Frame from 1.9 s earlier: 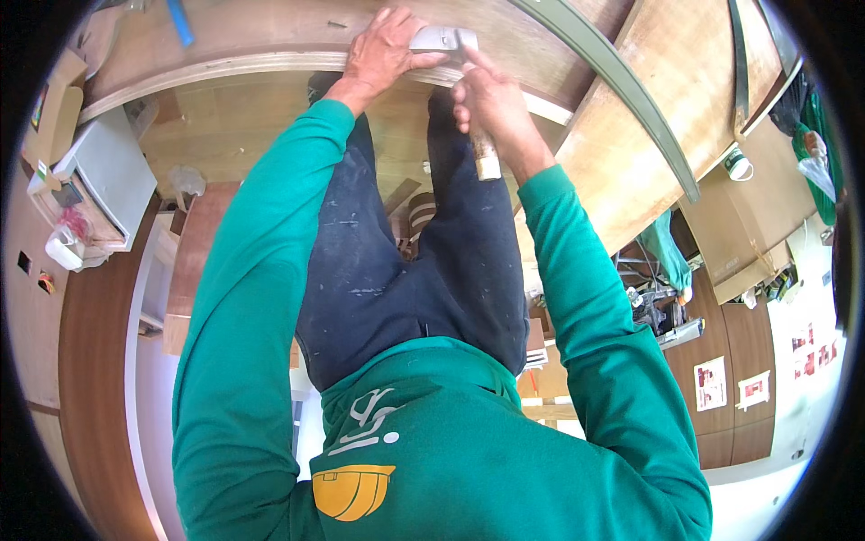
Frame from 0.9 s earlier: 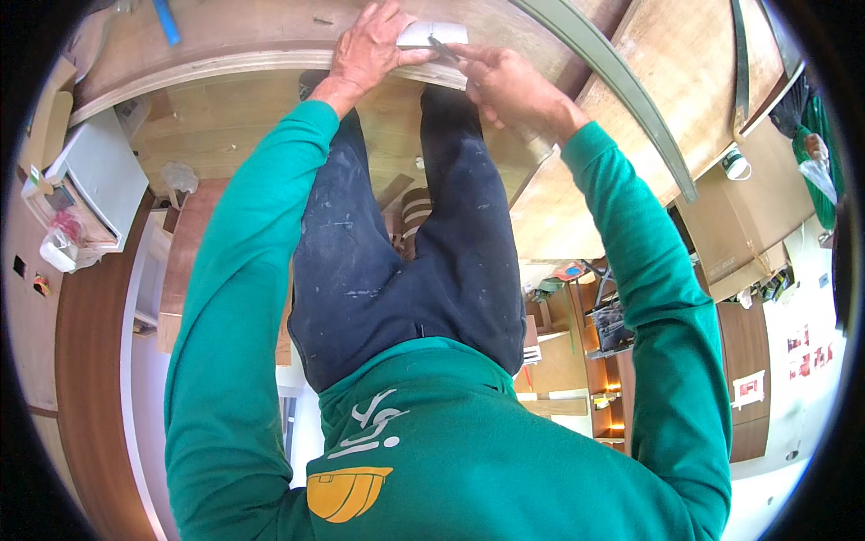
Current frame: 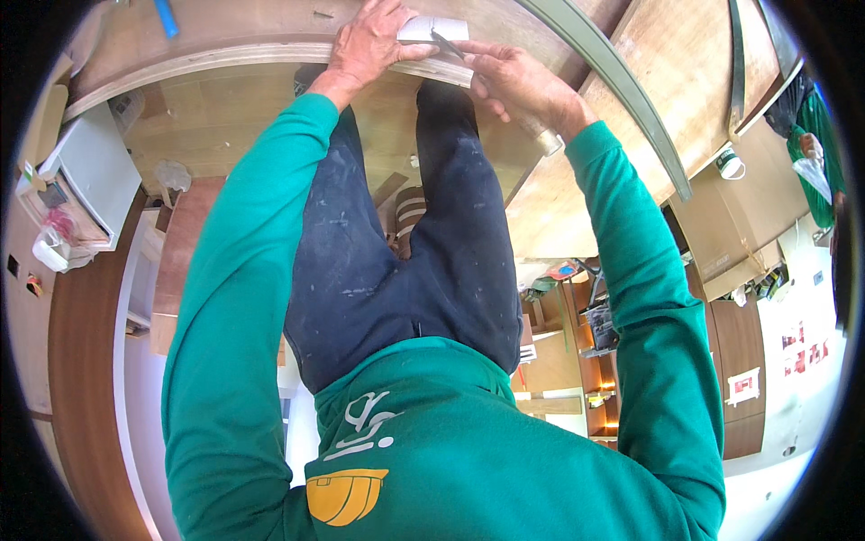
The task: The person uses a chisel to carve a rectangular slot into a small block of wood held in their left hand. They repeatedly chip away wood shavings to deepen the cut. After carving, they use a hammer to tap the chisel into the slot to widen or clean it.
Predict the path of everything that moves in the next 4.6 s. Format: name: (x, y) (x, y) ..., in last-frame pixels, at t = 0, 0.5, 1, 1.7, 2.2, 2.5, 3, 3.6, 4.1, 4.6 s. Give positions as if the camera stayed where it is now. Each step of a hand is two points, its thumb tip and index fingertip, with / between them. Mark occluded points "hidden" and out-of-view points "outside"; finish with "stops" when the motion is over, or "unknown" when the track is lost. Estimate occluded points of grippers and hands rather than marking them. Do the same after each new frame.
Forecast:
chisel with wooden handle: (499, 93) (484, 98) (464, 102) (486, 99) (507, 85) (495, 92) (452, 112) (444, 111) (445, 107) (448, 85)
right hand: (472, 63)/(455, 49) (458, 61)/(447, 50) (452, 60)/(439, 49) (468, 62)/(451, 56) (476, 55)/(461, 55) (467, 59)/(451, 59) (445, 64)/(426, 62) (444, 63)/(421, 66) (440, 57)/(423, 61) (430, 54)/(417, 59)

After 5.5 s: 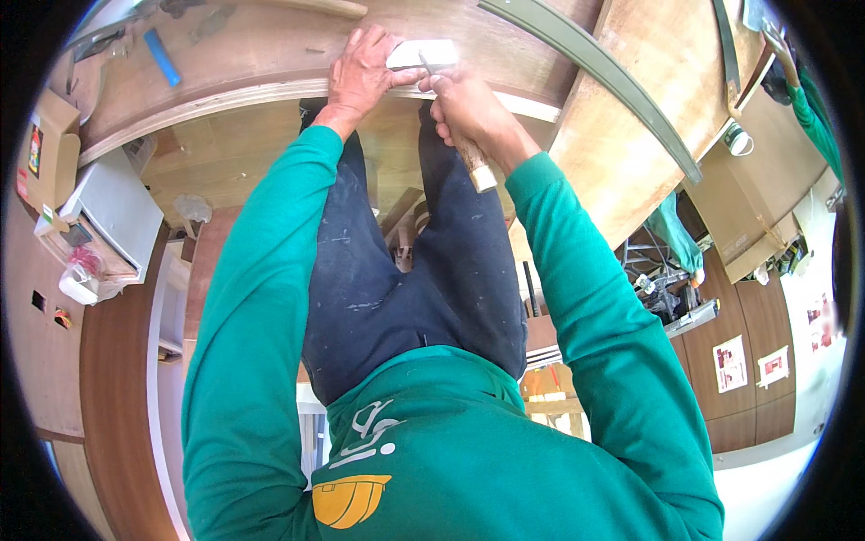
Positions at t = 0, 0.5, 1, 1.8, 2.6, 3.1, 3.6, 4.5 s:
chisel with wooden handle: (456, 124) (442, 123) (457, 126) (455, 129) (452, 126) (455, 125) (452, 130) (426, 124)
right hand: (437, 82)/(423, 93) (429, 78)/(413, 89) (437, 80)/(423, 92) (433, 86)/(422, 97) (432, 81)/(421, 95) (434, 77)/(422, 94) (439, 80)/(422, 89) (413, 86)/(408, 96)

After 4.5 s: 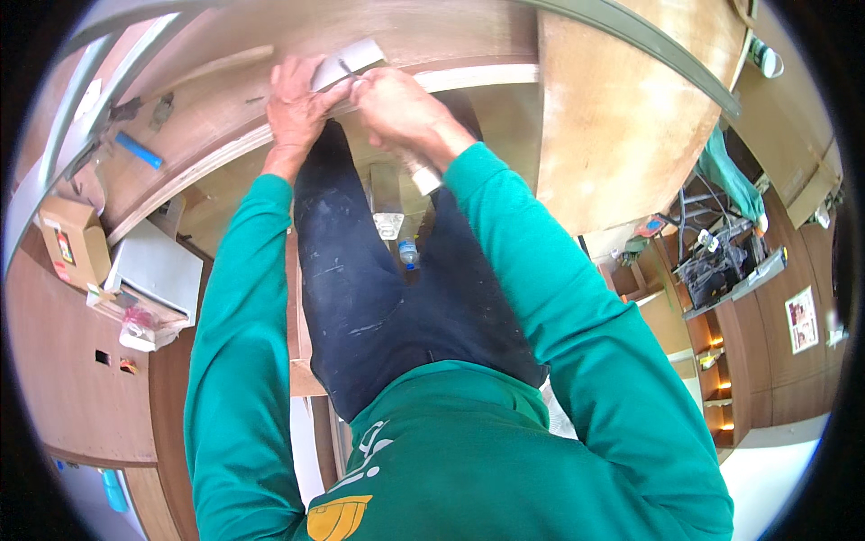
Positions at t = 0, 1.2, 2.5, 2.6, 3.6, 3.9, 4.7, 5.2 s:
small slotted wooden block: (346, 64) (359, 61) (363, 59) (363, 58) (366, 59) (365, 59) (365, 59) (355, 62)
chisel with wooden handle: (388, 130) (409, 120) (411, 128) (412, 127) (413, 109) (420, 108) (410, 114) (408, 104)
left hand: (348, 85)/(324, 59) (366, 81)/(338, 57) (370, 79)/(344, 56) (370, 79)/(344, 56) (372, 78)/(347, 54) (372, 79)/(348, 52) stops
right hand: (357, 98)/(362, 106) (368, 87)/(369, 99) (372, 86)/(383, 94) (372, 86)/(383, 93) (384, 88)/(397, 91) (391, 92)/(403, 89) (375, 84)/(388, 86) (366, 76)/(383, 82)

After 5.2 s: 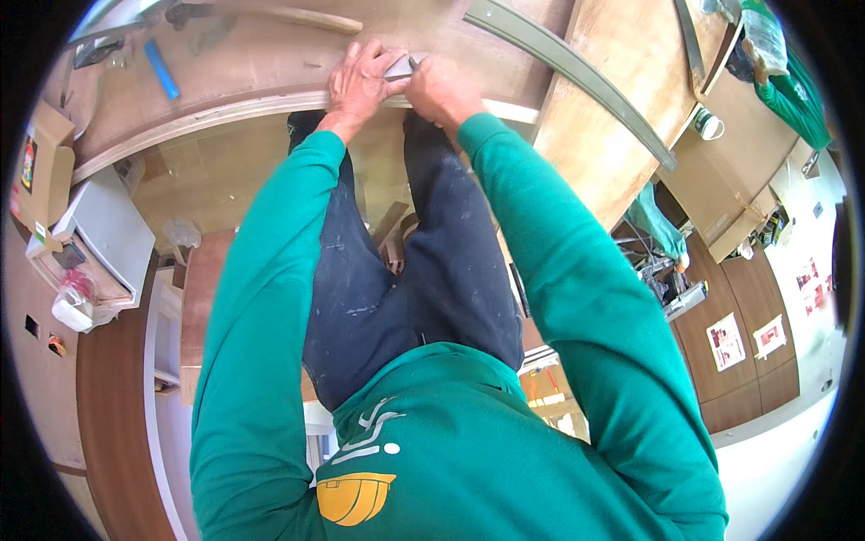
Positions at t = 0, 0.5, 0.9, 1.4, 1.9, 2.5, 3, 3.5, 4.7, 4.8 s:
chisel with wooden handle: (439, 115) (438, 117) (451, 122) (440, 128) (439, 127) (432, 122) (444, 122) (439, 124) (454, 129) (447, 136)
left hand: (405, 83)/(402, 54) (408, 83)/(398, 53) (410, 82)/(397, 54) (408, 83)/(398, 54) (409, 85)/(399, 56) (403, 80)/(401, 54) (409, 84)/(400, 55) (408, 84)/(399, 53) (404, 80)/(387, 52) (402, 78)/(383, 50)
right hand: (414, 82)/(421, 91) (416, 83)/(423, 97) (430, 86)/(434, 88) (420, 86)/(416, 91) (423, 94)/(423, 95) (405, 83)/(414, 89) (421, 89)/(426, 92) (419, 91)/(422, 94) (461, 90)/(448, 84) (456, 93)/(445, 84)

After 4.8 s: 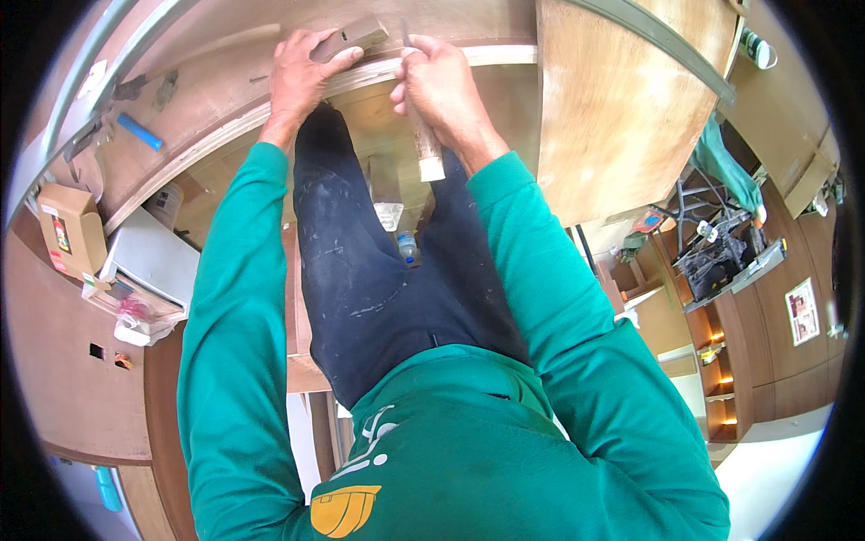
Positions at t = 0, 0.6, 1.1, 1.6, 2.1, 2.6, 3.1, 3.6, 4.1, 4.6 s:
small slotted wooden block: (349, 39) (349, 42) (357, 52) (354, 62) (357, 61) (356, 60) (357, 61) (356, 56) (364, 54) (366, 53)
chisel with wooden handle: (419, 105) (426, 82) (427, 93) (427, 87) (428, 81) (424, 83) (421, 77) (425, 69) (431, 86) (430, 89)
left hand: (359, 55)/(334, 33) (367, 54)/(338, 33) (372, 67)/(341, 52) (373, 73)/(336, 63) (373, 74)/(341, 64) (372, 71)/(342, 64) (374, 72)/(341, 66) (373, 72)/(340, 64) (378, 72)/(345, 59) (378, 69)/(348, 58)
right hand: (408, 55)/(403, 46) (398, 60)/(402, 58) (394, 78)/(406, 77) (393, 77)/(404, 78) (388, 75)/(404, 74) (383, 71)/(397, 71) (384, 68)/(392, 67) (383, 58)/(390, 60) (401, 79)/(410, 77) (388, 74)/(402, 74)

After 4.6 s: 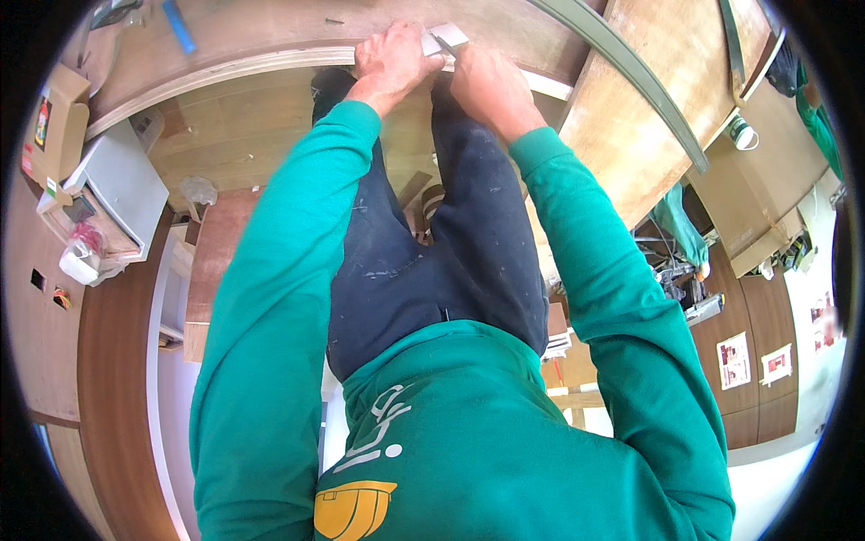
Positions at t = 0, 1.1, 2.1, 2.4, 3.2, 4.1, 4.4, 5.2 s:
small slotted wooden block: (435, 41) (431, 40) (429, 47) (446, 61) (469, 94) (710, 160) (658, 105) (642, 196)
chisel with wooden handle: (488, 92) (477, 90) (489, 85) (482, 91) (580, 209) (662, 335) (640, 332) (632, 304)
left hand: (442, 59)/(415, 38) (438, 57)/(411, 41) (438, 65)/(415, 34) (446, 83)/(431, 47) (422, 70)/(504, 74) unknown
right hand: (459, 67)/(467, 71) (451, 60)/(460, 66) (469, 52)/(472, 55) (453, 71)/(455, 58) (564, 172)/(538, 160) (711, 352)/(647, 319) (705, 340)/(640, 302) (646, 330)/(589, 295)

